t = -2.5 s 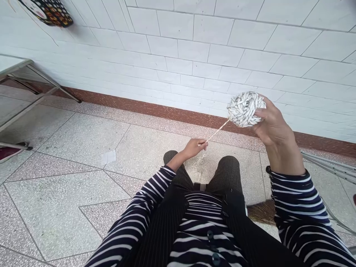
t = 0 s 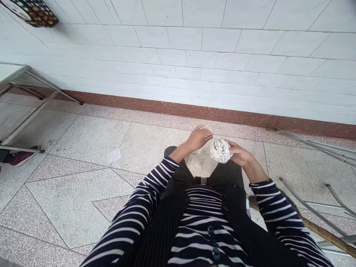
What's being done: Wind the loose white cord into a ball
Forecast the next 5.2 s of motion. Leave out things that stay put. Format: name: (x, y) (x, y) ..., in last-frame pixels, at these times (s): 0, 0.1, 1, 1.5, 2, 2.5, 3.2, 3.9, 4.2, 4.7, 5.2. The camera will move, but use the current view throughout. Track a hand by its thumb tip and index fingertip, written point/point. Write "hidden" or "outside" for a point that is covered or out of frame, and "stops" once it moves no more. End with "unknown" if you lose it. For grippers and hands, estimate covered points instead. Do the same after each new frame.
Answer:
ball of white cord: (220, 150) (225, 148) (234, 141) (234, 144) (273, 128) (218, 131) (240, 104) (228, 121) (212, 153) (216, 158) (219, 147)
left hand: (213, 137)/(213, 139) (212, 138)/(213, 139) (207, 147)/(208, 148) (215, 155)/(215, 154) (201, 149)/(202, 151) (216, 140)/(217, 137) (210, 135)/(210, 140) (208, 139)/(211, 143) (209, 140)/(211, 142) (210, 152)/(213, 147) (210, 150)/(212, 150)
right hand: (225, 151)/(217, 141) (230, 150)/(221, 138) (239, 142)/(231, 125) (240, 144)/(229, 127) (282, 136)/(272, 117) (225, 135)/(221, 116) (241, 110)/(253, 87) (222, 129)/(232, 112) (216, 152)/(212, 144) (223, 161)/(215, 144) (226, 148)/(219, 136)

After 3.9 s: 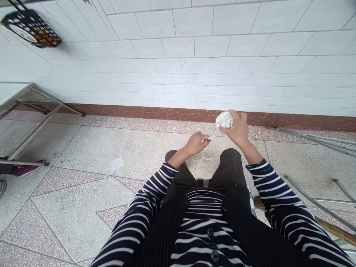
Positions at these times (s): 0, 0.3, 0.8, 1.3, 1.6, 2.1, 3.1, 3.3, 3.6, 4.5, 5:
ball of white cord: (225, 121) (212, 153) (216, 159) (218, 147) (227, 145) (223, 141) (249, 130) (257, 133) (231, 126) (208, 134) (215, 127)
left hand: (207, 141)/(210, 144) (208, 141)/(210, 144) (210, 154)/(213, 148) (210, 151)/(212, 151) (202, 144)/(204, 146) (207, 147)/(209, 146) (184, 136)/(187, 139) (183, 143)/(185, 145) (203, 150)/(204, 143) (211, 135)/(212, 131) (203, 140)/(203, 147)
right hand: (219, 130)/(228, 112) (216, 153)/(211, 145) (223, 161)/(213, 144) (224, 148)/(216, 137) (232, 144)/(228, 137) (228, 140)/(222, 135) (261, 128)/(248, 119) (268, 123)/(252, 112) (238, 119)/(229, 105) (216, 133)/(208, 118) (221, 133)/(215, 114)

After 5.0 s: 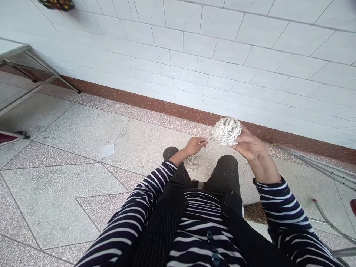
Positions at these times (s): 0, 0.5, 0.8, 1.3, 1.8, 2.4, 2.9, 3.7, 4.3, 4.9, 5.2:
ball of white cord: (227, 132) (221, 138) (217, 155) (250, 119) (223, 138) (225, 146) (246, 118) (255, 117) (265, 111) (267, 120) (266, 112)
left hand: (207, 142)/(205, 149) (206, 148)/(203, 154) (209, 141)/(207, 144) (205, 142)/(205, 147) (210, 143)/(208, 149) (207, 147)/(206, 150) (209, 144)/(210, 146) (208, 142)/(208, 139) (210, 154)/(213, 149) (196, 135)/(198, 139) (208, 147)/(209, 151)
right hand: (233, 139)/(229, 119) (217, 142)/(223, 131) (223, 157)/(217, 145) (249, 131)/(257, 112) (220, 137)/(225, 129) (229, 153)/(224, 137) (247, 125)/(248, 105) (258, 124)/(257, 102) (269, 123)/(285, 97) (270, 132)/(282, 108) (267, 125)/(281, 102)

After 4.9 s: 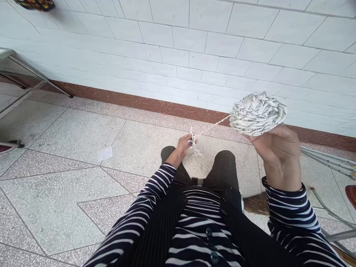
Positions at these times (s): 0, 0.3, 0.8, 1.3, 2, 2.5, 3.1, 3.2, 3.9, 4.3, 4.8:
ball of white cord: (258, 113) (257, 105) (270, 103) (274, 107) (278, 114) (284, 112) (276, 112) (279, 112) (292, 112) (299, 112) (226, 120)
left hand: (192, 133)/(194, 137) (204, 144)/(206, 148) (205, 154)/(204, 156) (204, 156)/(202, 154) (192, 137)/(191, 137) (181, 134)/(180, 135) (183, 131)/(183, 133) (182, 132)/(182, 133) (164, 131)/(165, 131) (173, 132)/(173, 130) (221, 135)/(221, 136)
right hand: (261, 126)/(272, 100) (259, 118)/(271, 94) (269, 115)/(282, 101) (274, 118)/(284, 107) (276, 124)/(288, 116) (282, 124)/(295, 116) (273, 123)/(288, 117) (275, 124)/(291, 117) unknown

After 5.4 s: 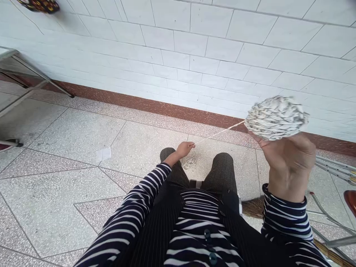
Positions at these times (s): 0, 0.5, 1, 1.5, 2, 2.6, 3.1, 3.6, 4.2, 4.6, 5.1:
ball of white cord: (276, 118) (282, 129) (246, 133) (252, 120) (209, 158) (234, 134) (241, 130) (217, 134) (239, 125) (211, 157) (228, 145)
left hand: (194, 146)/(194, 150) (192, 142)/(192, 144) (212, 138)/(213, 131) (211, 157)/(207, 166) (203, 137)/(200, 144) (204, 157)/(205, 163) (201, 158)/(205, 161) (211, 146)/(211, 136) (204, 164)/(203, 169) (199, 142)/(197, 147) (204, 148)/(205, 152)
right hand: (282, 132)/(293, 106) (286, 142)/(297, 116) (243, 142)/(246, 122) (242, 128)/(263, 117) (211, 161)/(213, 151) (234, 141)/(236, 129) (233, 136)/(250, 126) (215, 143)/(226, 127) (231, 132)/(250, 121) (213, 163)/(212, 148) (231, 157)/(227, 132)

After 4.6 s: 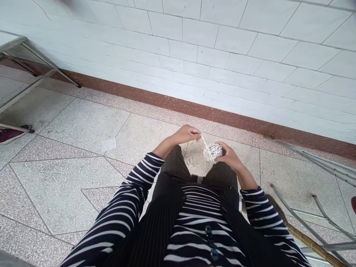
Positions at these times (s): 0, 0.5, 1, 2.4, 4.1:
ball of white cord: (213, 153) (232, 141) (227, 126) (266, 116) (251, 115)
left hand: (202, 137)/(200, 143) (207, 143)/(207, 148) (208, 155)/(207, 159) (196, 145)/(198, 145) (210, 147)/(206, 153)
right hand: (215, 159)/(215, 144) (234, 153)/(232, 128) (221, 132)/(234, 120) (266, 125)/(275, 111) (238, 125)/(259, 110)

